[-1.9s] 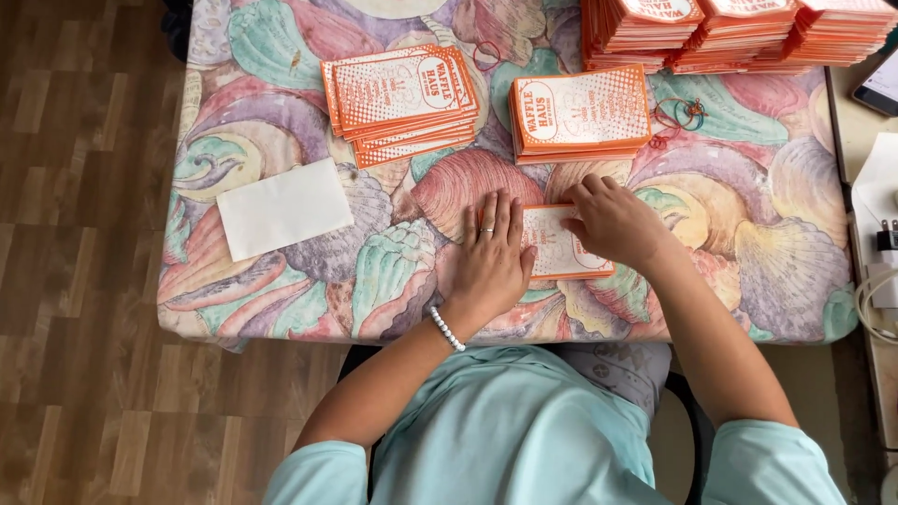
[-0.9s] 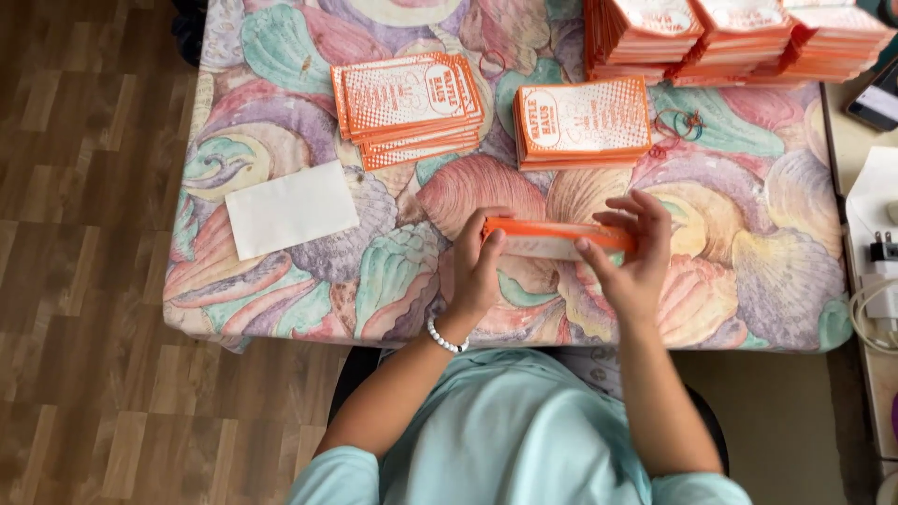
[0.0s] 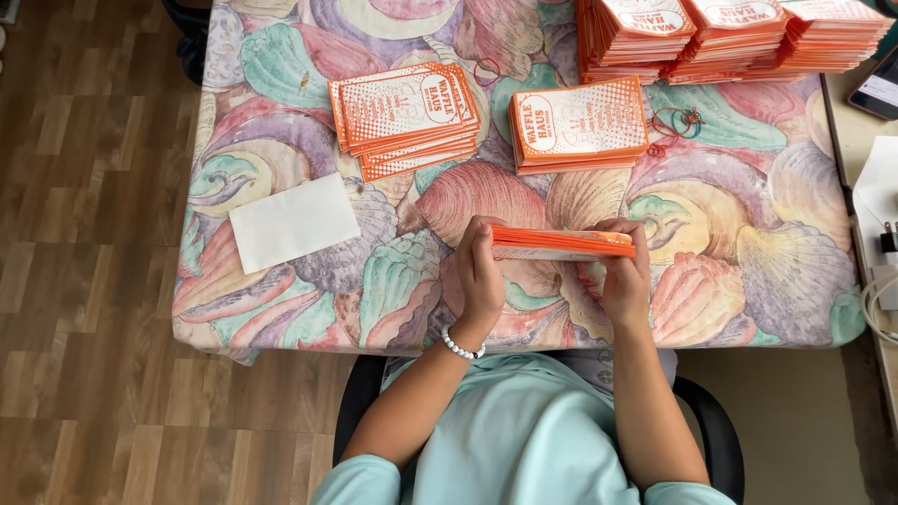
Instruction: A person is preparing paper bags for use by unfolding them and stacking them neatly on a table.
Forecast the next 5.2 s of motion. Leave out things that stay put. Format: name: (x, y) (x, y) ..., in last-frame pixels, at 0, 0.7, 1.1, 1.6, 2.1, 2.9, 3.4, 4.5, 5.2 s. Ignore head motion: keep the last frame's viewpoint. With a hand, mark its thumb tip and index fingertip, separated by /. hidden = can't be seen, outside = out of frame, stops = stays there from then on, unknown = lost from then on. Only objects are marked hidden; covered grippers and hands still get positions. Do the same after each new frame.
thin stack of orange and white paper bags: (560, 244) (544, 253) stops
left hand: (479, 225)/(506, 237) (505, 305)/(537, 201) (507, 298)/(547, 198) (504, 298)/(541, 196) (503, 298)/(532, 197) (528, 259)/(502, 211) (510, 259)/(501, 210) (504, 264)/(496, 219) (506, 264)/(497, 218)
right hand: (603, 269)/(608, 238) (582, 237)/(588, 210) (569, 304)/(555, 203) (581, 293)/(548, 210) (535, 255)/(531, 215) (528, 259)/(529, 215) (544, 254)/(549, 212) (578, 244)/(570, 210) (576, 230)/(587, 211)

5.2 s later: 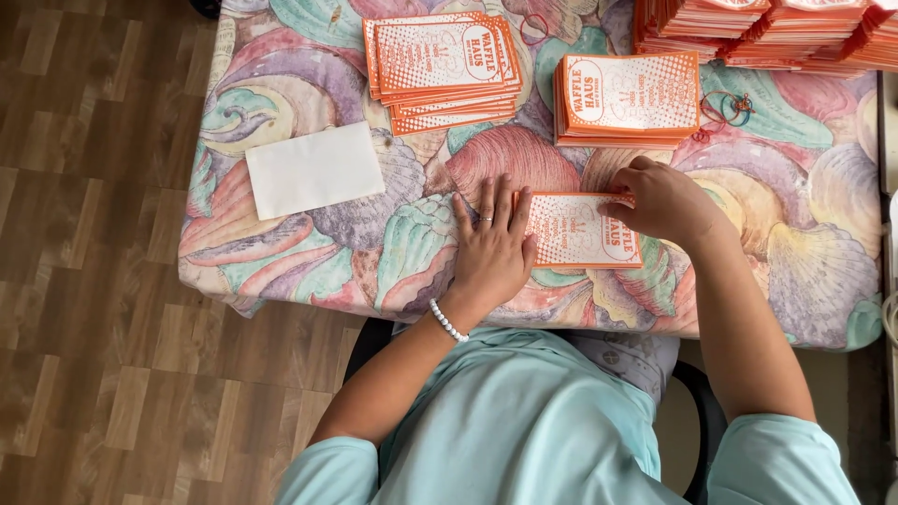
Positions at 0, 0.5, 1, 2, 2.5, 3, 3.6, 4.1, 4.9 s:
thin stack of orange and white paper bags: (572, 230) (572, 230) (575, 230) (605, 206) (669, 60) (656, 67) (637, 78) (628, 85) hidden
thick stack of orange and white paper bags: (629, 98) (629, 98) (629, 98) (629, 98) (629, 98) (629, 98) (629, 98) (634, 110) (653, 101)
left hand: (533, 238)/(528, 189) (531, 238)/(528, 188) (534, 234)/(514, 180) (540, 200)/(537, 194) (594, 61)/(592, 62) (578, 65)/(571, 74) (595, 64)/(532, 55) (606, 81)/(545, 80) (596, 115)/(578, 93)
right hand: (606, 211)/(618, 192) (600, 225)/(615, 192) (619, 221)/(623, 206) (656, 200)/(654, 202) (716, 72)/(725, 80) (696, 76)/(704, 68) (685, 60)/(685, 90) (657, 78)/(677, 86) (652, 114)/(678, 73)

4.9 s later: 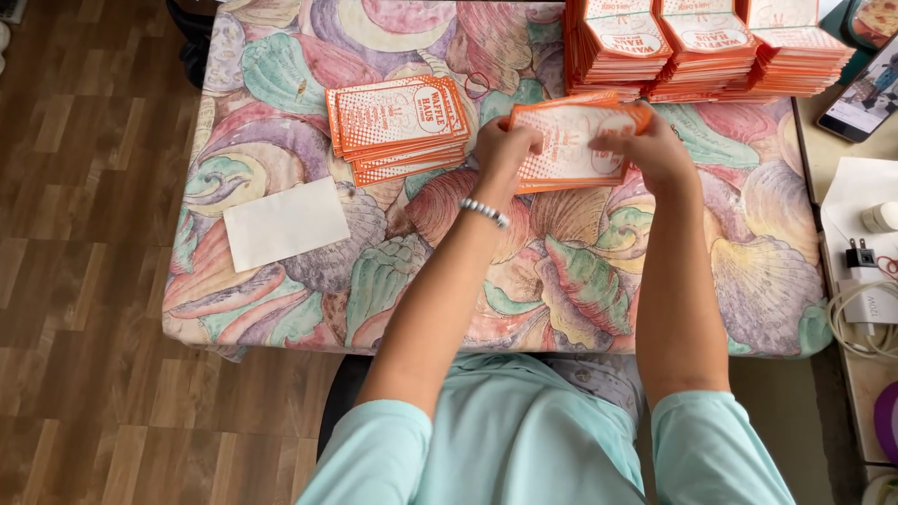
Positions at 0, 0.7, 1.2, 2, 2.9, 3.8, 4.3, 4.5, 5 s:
thick stack of orange and white paper bags: (575, 144) (530, 188) (525, 193) (520, 187) (526, 184) (530, 189) (534, 198) (532, 197) (534, 222)
left hand: (539, 157)/(524, 140) (501, 207)/(469, 152) (471, 192)/(477, 176) (471, 190)/(477, 179) (465, 186)/(477, 180) (510, 197)/(473, 116) (465, 176)/(465, 160) (460, 168)/(461, 160) (531, 198)/(468, 128)
right hand: (585, 154)/(604, 117) (575, 230)/(599, 146) (583, 236)/(611, 141) (561, 229)/(549, 182) (594, 227)/(628, 136) (568, 221)/(584, 193) (569, 224)/(579, 183) (572, 219)/(575, 182) (567, 220)/(566, 188)

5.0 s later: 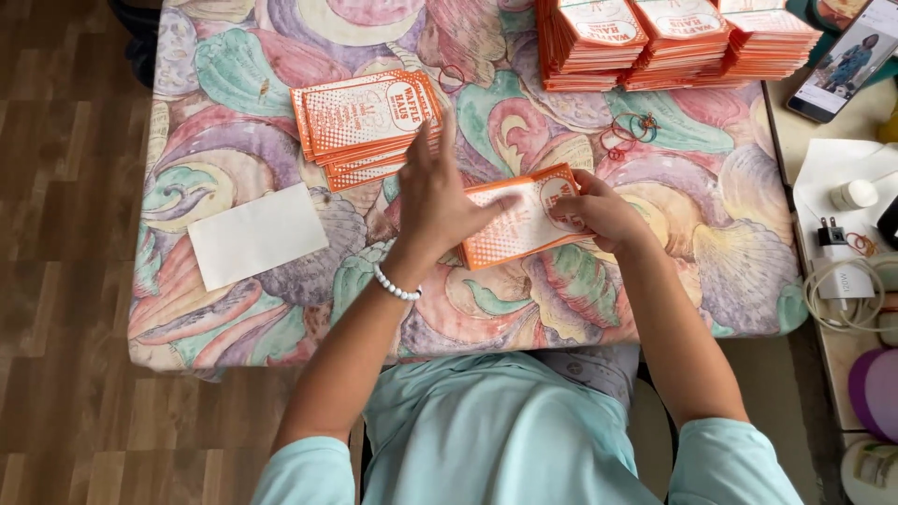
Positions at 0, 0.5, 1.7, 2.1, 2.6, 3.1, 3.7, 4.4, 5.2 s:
left hand: (522, 195)/(450, 123) (498, 270)/(532, 166) (489, 257)/(521, 167) (491, 258)/(521, 166) (508, 264)/(498, 163) (503, 263)/(485, 170) (502, 266)/(494, 164) (494, 263)/(495, 176) (517, 272)/(453, 180)
right hand: (555, 211)/(552, 178) (555, 216)/(583, 160) (564, 250)/(514, 153) (552, 253)/(520, 145) (504, 211)/(508, 162) (502, 226)/(508, 164) (538, 257)/(506, 165) (515, 222)/(526, 186) (533, 234)/(520, 207)

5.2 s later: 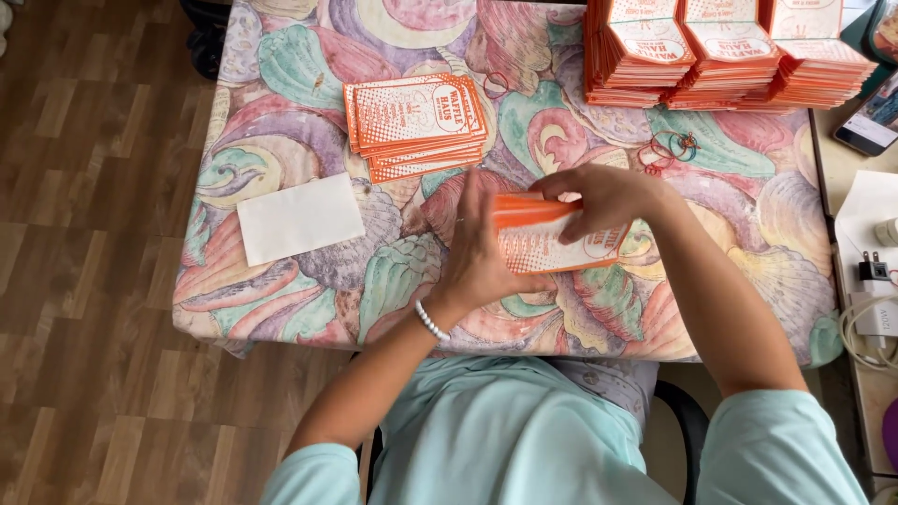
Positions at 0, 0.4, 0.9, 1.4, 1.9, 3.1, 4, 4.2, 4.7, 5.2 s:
thick stack of orange and white paper bags: (553, 233) (561, 257) (573, 281) (571, 277) (570, 266) (572, 258) stops
single orange and white paper bag: hidden hidden (550, 215) (545, 219) (568, 250) hidden hidden hidden hidden hidden
red rubber band: (648, 156) (648, 156) (648, 156) (648, 156) (648, 156) (652, 159) (757, 151) (767, 149) (716, 202) (671, 238)
small coiled red rubber band: (652, 170) (652, 170) (652, 170) (652, 170) (652, 170) hidden (751, 173) (745, 174) (747, 180) (749, 187)
left hand: (544, 277)/(491, 181) (516, 279)/(520, 238) (529, 292)/(521, 281) (524, 298)/(518, 276) (524, 287)/(512, 265) (528, 274)/(518, 262) stops
right hand: (563, 241)/(552, 214) (573, 273)/(554, 245) (597, 267)/(584, 214) (573, 211)/(574, 185) (612, 257)/(591, 241) (645, 172)/(651, 165) (778, 135)/(802, 115) (791, 141)/(801, 126) (722, 195)/(741, 177) (680, 236)/(681, 219)

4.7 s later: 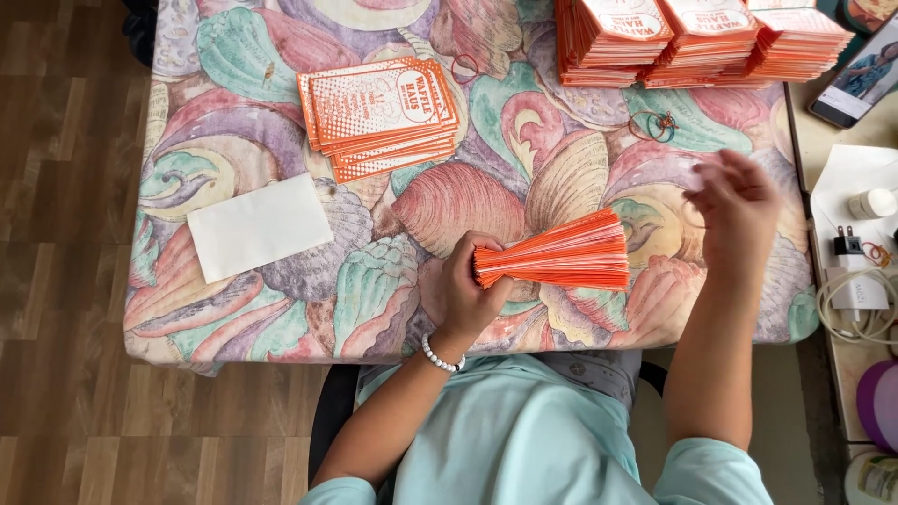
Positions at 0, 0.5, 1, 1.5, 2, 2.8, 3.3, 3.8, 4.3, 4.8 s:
red rubber band: (697, 184) (653, 223) (661, 239) hidden hidden hidden hidden hidden hidden hidden
left hand: (507, 270)/(499, 256) (504, 273)/(498, 256) (504, 273)/(498, 257) (506, 272)/(498, 259) (526, 292)/(522, 229) (535, 261)/(534, 265) (536, 270)/(529, 266) (543, 277)/(525, 271) (519, 266)/(498, 277) (555, 306)/(547, 263)
right hand: (703, 175)/(721, 156) (661, 218)/(662, 202) (665, 262)/(693, 249) (552, 313)/(567, 216) (564, 258)/(575, 254) (579, 276)/(565, 182) (592, 280)/(560, 165) (585, 288)/(548, 154) (562, 283)/(534, 196) (557, 261)/(543, 206)

